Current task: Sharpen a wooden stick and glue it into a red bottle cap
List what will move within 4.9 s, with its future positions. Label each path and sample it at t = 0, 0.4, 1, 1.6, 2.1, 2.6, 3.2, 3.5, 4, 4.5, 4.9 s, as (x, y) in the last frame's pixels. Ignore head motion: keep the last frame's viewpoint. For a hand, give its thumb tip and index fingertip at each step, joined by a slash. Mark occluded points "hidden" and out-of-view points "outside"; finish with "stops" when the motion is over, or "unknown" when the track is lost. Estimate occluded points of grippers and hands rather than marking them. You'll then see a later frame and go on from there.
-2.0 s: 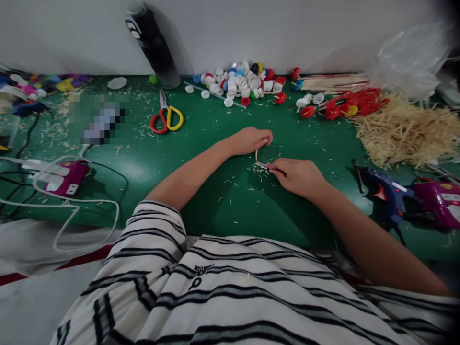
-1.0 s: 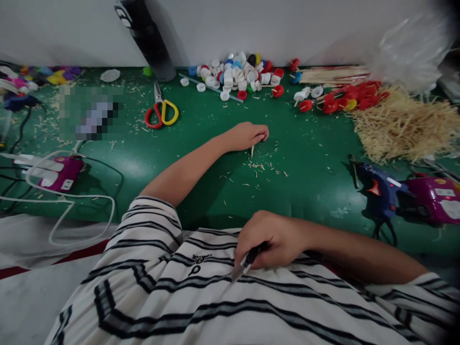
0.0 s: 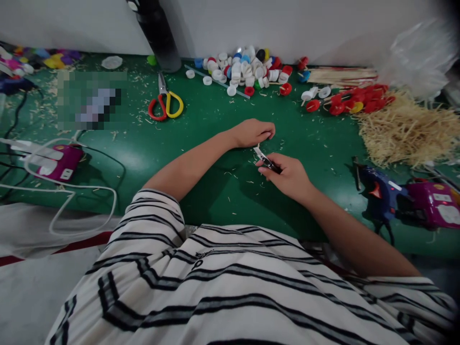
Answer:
short wooden stick: (259, 146) (258, 147) (258, 147) (258, 147) (258, 145) (239, 102) (235, 95) (236, 97) (234, 104) (231, 108) (229, 111)
black-handled craft knife: (266, 161) (259, 168) (263, 165) (268, 168) (273, 168) (211, 212) (255, 170) (247, 186) (225, 219) (264, 169) (235, 187)
left hand: (267, 135)/(269, 139) (268, 135)/(269, 140) (268, 135)/(269, 140) (268, 135)/(269, 139) (266, 131)/(269, 137) (247, 78)/(254, 89) (237, 68)/(246, 78) (236, 77)/(246, 84) (235, 82)/(244, 89) (232, 89)/(238, 95) (237, 92)/(235, 98)
right hand: (260, 169)/(256, 166) (253, 181)/(249, 173) (262, 181)/(256, 171) (270, 184)/(262, 177) (277, 185)/(268, 179) (226, 212)/(202, 205) (269, 172)/(252, 165) (260, 190)/(243, 182) (233, 220)/(234, 223) (270, 172)/(270, 178) (244, 190)/(247, 194)

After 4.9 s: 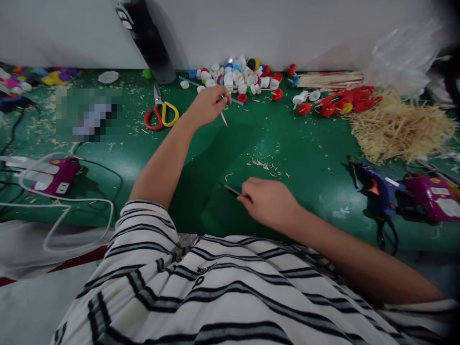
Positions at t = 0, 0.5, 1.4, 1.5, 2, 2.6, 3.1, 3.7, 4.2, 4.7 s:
short wooden stick: (224, 118) (223, 122) (235, 134) (237, 136) (243, 139) (255, 143) (257, 145) (255, 143) (259, 145) (260, 143)
black-handled craft knife: (234, 192) (247, 157) (284, 175) (275, 167) (267, 156) (279, 141) (274, 145) (271, 148) (269, 142) (270, 141)
left hand: (230, 99)/(229, 105) (228, 105)/(228, 109) (237, 118)/(242, 122) (239, 120)/(243, 124) (244, 125)/(248, 129) (257, 133)/(259, 129) (257, 140)/(258, 136) (255, 144)/(255, 139) (263, 136)/(262, 138) (263, 135)/(264, 137)
right hand: (243, 195)/(246, 199) (253, 161)/(253, 164) (291, 174)/(284, 179) (282, 165)/(278, 171) (272, 154)/(270, 160) (285, 145)/(280, 140) (281, 148)/(271, 145) (277, 150)/(269, 149) (276, 147)/(267, 141) (277, 145)/(269, 140)

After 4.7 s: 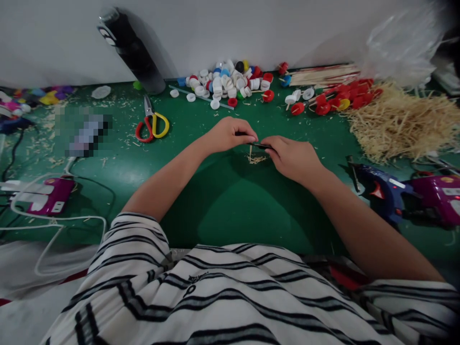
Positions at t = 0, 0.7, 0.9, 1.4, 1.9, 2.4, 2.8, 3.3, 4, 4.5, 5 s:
black-handled craft knife: (262, 146) (258, 142) (257, 143) (258, 142) (257, 153) (256, 149) (256, 150) (257, 152) (256, 152) (240, 246) (239, 240)
right hand: (269, 150)/(261, 145) (267, 148)/(260, 147) (265, 149)/(260, 149) (268, 148)/(260, 147) (269, 155)/(259, 153) (268, 152)/(258, 150) (268, 152)/(259, 150) (268, 154)/(259, 152) (264, 153)/(258, 152) (240, 250)/(230, 248) (244, 238)/(241, 242)

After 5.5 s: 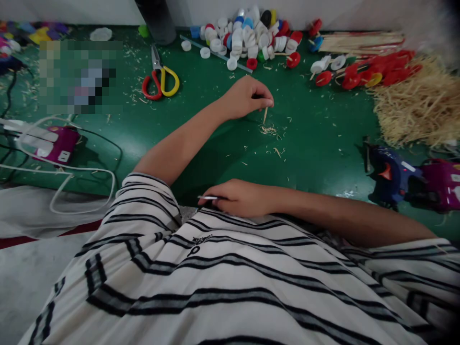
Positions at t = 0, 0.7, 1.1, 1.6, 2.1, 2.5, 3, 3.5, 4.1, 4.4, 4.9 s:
short wooden stick: (265, 115) (265, 115) (265, 115) (264, 114) (266, 115) (266, 116) (266, 115) (265, 116) (271, 100) (249, 61) hidden
black-handled craft knife: (211, 197) (329, 215) (332, 220) (290, 154) (292, 153) (295, 122) (271, 119) (270, 126) (277, 82) (268, 46) outside
left hand: (269, 104)/(270, 110) (270, 105)/(269, 109) (270, 105)/(268, 109) (268, 105)/(269, 108) (271, 105)/(270, 108) (271, 105)/(268, 108) (273, 103)/(267, 109) (273, 102)/(265, 109) (274, 82)/(267, 92) (245, 24)/(261, 50) (318, 155)/(301, 160)
right hand: (213, 203)/(202, 212) (319, 224)/(310, 236) (326, 227)/(315, 234) (278, 163)/(304, 179) (275, 156)/(303, 177) (296, 117)/(292, 139) (282, 123)/(274, 127) (283, 131)/(274, 132) (262, 98)/(269, 98) (251, 61)/(263, 63) (277, 9)/(276, 15)

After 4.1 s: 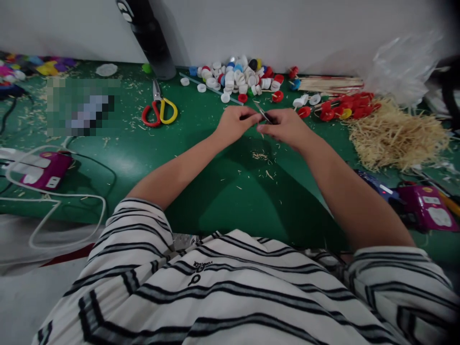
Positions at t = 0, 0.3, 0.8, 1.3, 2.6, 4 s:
short wooden stick: (261, 129) (240, 100) hidden hidden (257, 130) (251, 132)
black-handled craft knife: (265, 116) (255, 88) (274, 53) (273, 51) (271, 125) (259, 133)
left hand: (262, 115)/(257, 122) (236, 76)/(250, 91) (306, 181)/(292, 184) (293, 170)/(282, 177) (258, 122)/(257, 123) (249, 122)/(247, 127)
right hand: (253, 128)/(258, 127) (242, 98)/(252, 100) (261, 63)/(261, 67) (258, 61)/(257, 66) (273, 125)/(265, 126) (265, 135)/(264, 142)

